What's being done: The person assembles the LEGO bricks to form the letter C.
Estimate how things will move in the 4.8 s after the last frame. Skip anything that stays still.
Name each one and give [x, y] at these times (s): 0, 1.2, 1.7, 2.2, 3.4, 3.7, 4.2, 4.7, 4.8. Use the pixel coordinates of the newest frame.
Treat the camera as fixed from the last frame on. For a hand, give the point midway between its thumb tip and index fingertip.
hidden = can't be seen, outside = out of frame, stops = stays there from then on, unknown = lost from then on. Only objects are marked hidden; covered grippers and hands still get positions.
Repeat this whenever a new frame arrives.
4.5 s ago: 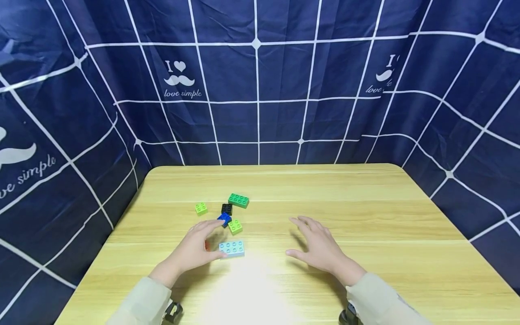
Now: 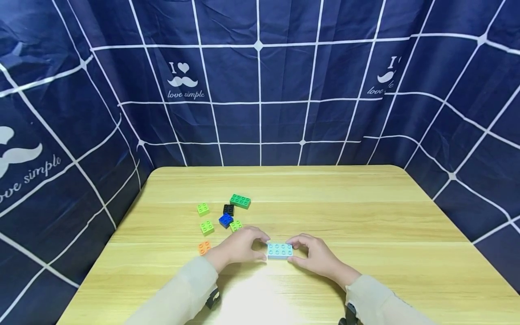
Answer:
orange 2x2 brick: [205, 247] [205, 247] [205, 249] [208, 248] [257, 244] [270, 243] [288, 246] [292, 248] [293, 248]
left hand: [275, 250] [217, 247] [214, 252] [216, 251] [266, 248] [280, 248] [297, 251] [301, 252] [301, 252]

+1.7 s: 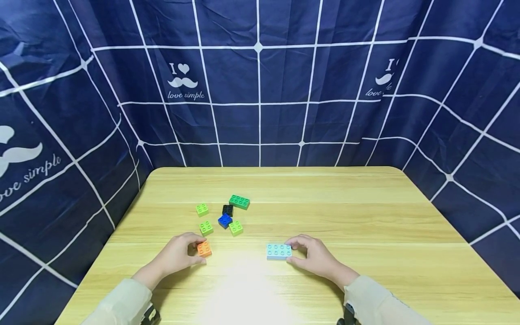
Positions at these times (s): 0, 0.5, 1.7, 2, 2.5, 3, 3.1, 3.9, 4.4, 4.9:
orange 2x2 brick: [204, 249] [206, 248] [256, 244] [269, 243] [286, 246] [291, 248] stops
left hand: [213, 252] [215, 251] [265, 248] [279, 248] [296, 251] stops

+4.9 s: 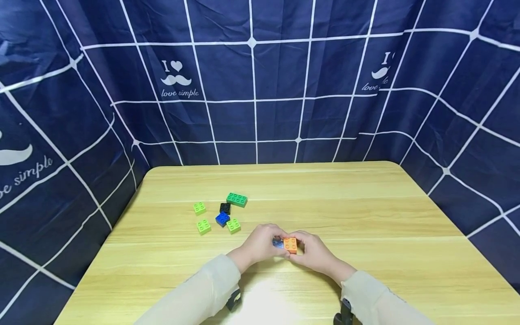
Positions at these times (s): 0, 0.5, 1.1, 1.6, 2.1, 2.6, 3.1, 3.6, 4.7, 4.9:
lime green 2x2 brick: [203, 227] [203, 227] [203, 227] [203, 227] [203, 227] [203, 227] [203, 226] [203, 224] [252, 238] [257, 239]
left hand: [298, 248] [297, 249] [297, 250] [279, 237] [235, 226] [212, 222] [209, 226] [210, 226] [260, 241] [265, 242]

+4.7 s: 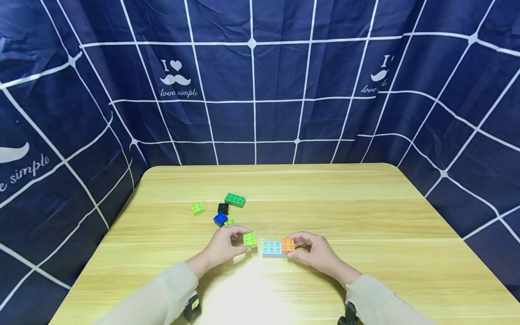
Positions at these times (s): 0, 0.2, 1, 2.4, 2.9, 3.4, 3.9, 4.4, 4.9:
lime green 2x2 brick: [250, 239] [255, 240] [261, 242] stops
left hand: [258, 243] [264, 243] [270, 246] [270, 248] [259, 237] [216, 209] [203, 204] [202, 208] [204, 209]

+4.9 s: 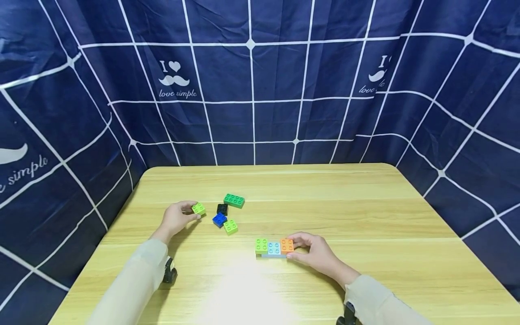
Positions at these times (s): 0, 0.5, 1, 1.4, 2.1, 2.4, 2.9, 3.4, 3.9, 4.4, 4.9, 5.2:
lime green 2x2 brick: [199, 209] [218, 209] [251, 222] [274, 235] [286, 241] stops
left hand: [204, 210] [224, 211] [259, 225] [282, 237] [295, 244] stops

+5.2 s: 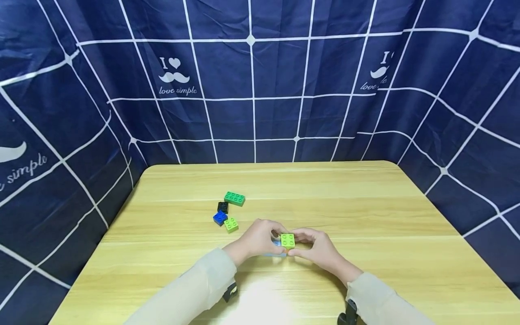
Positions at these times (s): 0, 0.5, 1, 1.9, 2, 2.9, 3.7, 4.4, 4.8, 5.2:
lime green 2x2 brick: [232, 224] [232, 224] [232, 224] [232, 227] [233, 228] [264, 227] [289, 235] stops
left hand: [296, 246] [292, 241] [255, 226] [240, 230] [240, 229] [273, 229] [296, 238] [297, 242] stops

